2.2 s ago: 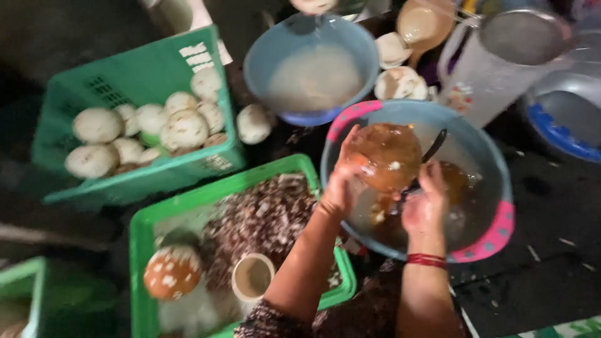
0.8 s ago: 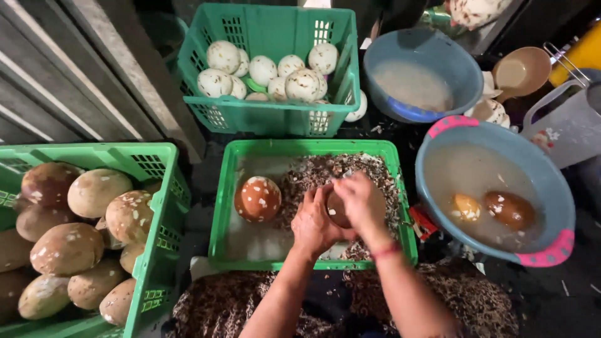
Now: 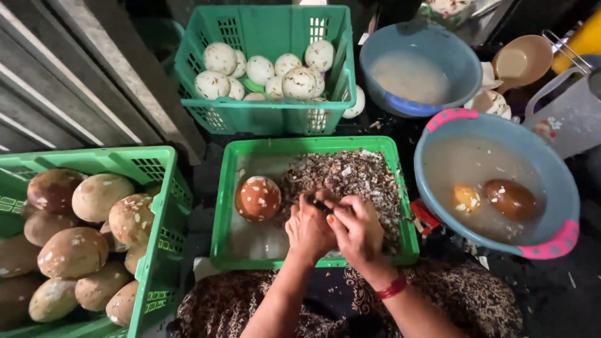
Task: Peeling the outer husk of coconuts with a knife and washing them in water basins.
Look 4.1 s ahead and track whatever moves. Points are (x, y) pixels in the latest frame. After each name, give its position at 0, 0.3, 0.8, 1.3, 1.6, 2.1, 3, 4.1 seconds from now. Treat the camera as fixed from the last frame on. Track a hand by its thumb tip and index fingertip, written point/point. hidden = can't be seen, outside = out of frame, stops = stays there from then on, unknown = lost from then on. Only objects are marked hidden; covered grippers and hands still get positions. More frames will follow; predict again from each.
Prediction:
brown-skinned coconut: (326, 222) (326, 219) (336, 212) (330, 209) (324, 214) (327, 207) (333, 207) (325, 211)
black-handled peeling knife: (317, 204) (327, 201) (336, 190) (332, 196) (330, 200) (332, 191) (336, 176) hidden
left hand: (334, 220)/(321, 200) (347, 232)/(321, 203) (359, 245)/(331, 205) (353, 240)/(322, 193) (339, 221)/(319, 195) (353, 237)/(320, 193) (358, 233)/(320, 186) (337, 213)/(318, 189)
right hand: (329, 215)/(330, 216) (326, 208)/(331, 214) (338, 195)/(342, 199) (344, 200)/(339, 194) (331, 211)/(332, 215) (336, 183)/(336, 188) (337, 188)/(338, 193) (320, 192)/(323, 191)

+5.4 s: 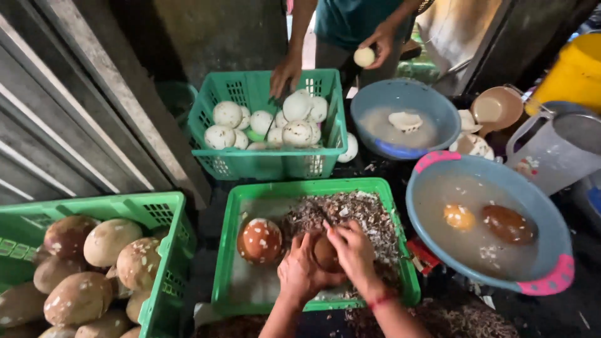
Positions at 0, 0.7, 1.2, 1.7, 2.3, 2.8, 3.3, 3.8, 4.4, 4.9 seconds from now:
brown-skinned coconut: (325, 252) (326, 248) (325, 246) (318, 252) (326, 247) (322, 247) (320, 249) (310, 257) (318, 244) (315, 246)
black-handled peeling knife: (325, 217) (325, 208) hidden hidden (319, 206) (319, 208) (318, 210) (297, 250) hidden hidden
left hand: (345, 278)/(321, 232) (350, 271)/(319, 227) (342, 276)/(315, 230) (329, 259)/(315, 223) (338, 276)/(316, 227) (334, 277)/(313, 222) (314, 267)/(307, 226) (327, 265)/(307, 227) (338, 276)/(307, 228) (332, 274)/(304, 226)
right hand: (328, 230)/(326, 233) (328, 218)/(321, 218) (325, 218)/(320, 217) (320, 251)/(321, 248) (325, 219)/(319, 212) (320, 217)/(316, 214) (319, 219)/(319, 223) (308, 260)/(305, 248) (312, 214)/(310, 223) (317, 220)/(311, 219)

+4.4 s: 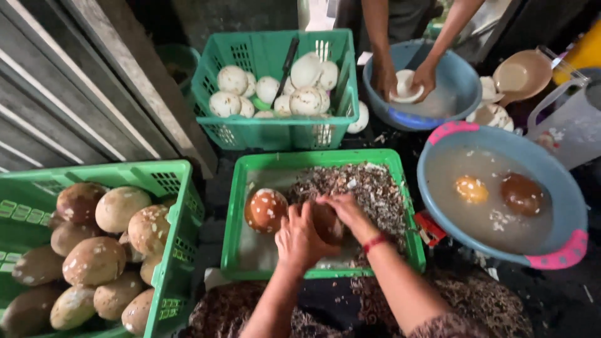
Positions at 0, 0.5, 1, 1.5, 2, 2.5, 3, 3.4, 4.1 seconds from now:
brown-skinned coconut: (323, 223) (320, 225) (310, 224) (311, 227) (323, 222) (312, 230) (312, 231) (313, 227) (324, 224)
black-handled peeling knife: hidden hidden hidden (299, 223) (298, 228) (296, 234) (294, 239) hidden hidden
left hand: (342, 255)/(312, 207) (337, 253)/(309, 205) (319, 227)/(303, 210) (322, 235)/(307, 199) (340, 251)/(312, 206) (331, 241)/(311, 206) (331, 246)/(316, 212) (334, 241)/(312, 206) (341, 253)/(315, 205)
right hand: (318, 194)/(315, 203) (322, 200)/(316, 199) (311, 217)/(314, 218) (307, 232)/(305, 222) (321, 193)/(320, 197) (311, 219)/(317, 223) (305, 246)/(301, 230) (310, 214)/(310, 209) (322, 191)/(318, 194)

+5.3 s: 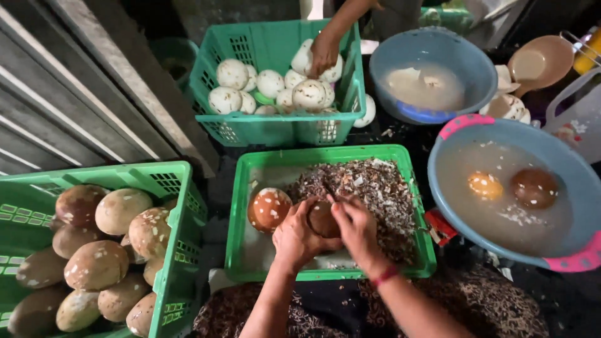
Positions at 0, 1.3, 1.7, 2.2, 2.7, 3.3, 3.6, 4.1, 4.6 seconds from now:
black-handled peeling knife: (329, 192) (336, 184) (324, 186) hidden hidden hidden hidden (346, 188) (300, 227)
left hand: (345, 246)/(318, 200) (346, 248)/(324, 199) (342, 245)/(320, 196) (329, 234)/(314, 203) (346, 244)/(313, 194) (339, 245)/(315, 195) (342, 243)/(316, 201) (343, 247)/(300, 189) (326, 226)/(313, 198)
right hand: (335, 206)/(328, 196) (338, 191)/(331, 190) (325, 191)/(326, 192) (307, 222)/(302, 212) (331, 207)/(336, 212) (322, 185)/(325, 188) (318, 203)/(321, 204) (353, 195)/(348, 195) (313, 234)/(309, 217)

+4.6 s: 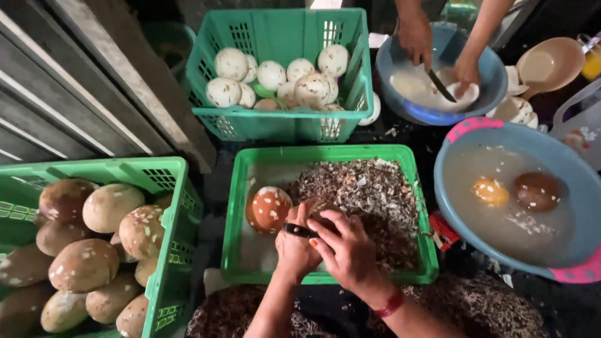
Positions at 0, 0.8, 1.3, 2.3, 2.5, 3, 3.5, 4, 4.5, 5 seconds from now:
black-handled peeling knife: (300, 231) (330, 194) (319, 222) (320, 205) hidden hidden hidden hidden (339, 180) (340, 186)
left hand: (327, 231)/(315, 201) (355, 253)/(316, 209) (335, 232)/(324, 198) (342, 244)/(315, 198) (344, 251)/(317, 195) (343, 243)/(322, 195) (336, 242)/(314, 206) (331, 228)/(321, 195) (331, 254)/(319, 198) (331, 237)/(317, 200)
right hand: (315, 239)/(310, 221) (332, 203)/(334, 203) (324, 231)/(330, 231) (330, 216)/(329, 208) (330, 190)/(323, 187) (326, 193)/(323, 191) (317, 208)/(318, 209) (318, 192)/(321, 191) (339, 186)/(332, 187) (319, 206)/(321, 207)

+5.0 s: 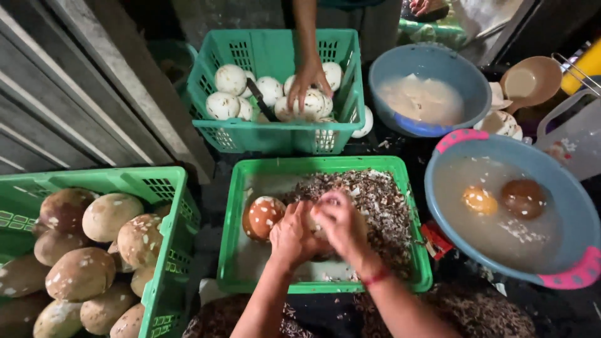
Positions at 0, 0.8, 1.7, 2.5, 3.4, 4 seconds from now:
black-handled peeling knife: (334, 191) (335, 200) (306, 205) hidden (297, 199) hidden
left hand: (324, 239)/(312, 203) (324, 254)/(306, 200) (325, 251)/(312, 205) (329, 233)/(311, 196) (330, 228)/(307, 195) (319, 233)/(301, 198)
right hand: (314, 209)/(315, 210) (338, 209)/(332, 212) (311, 205)/(319, 212) (313, 209)/(315, 209) (306, 206)/(308, 202) (307, 204)/(311, 201)

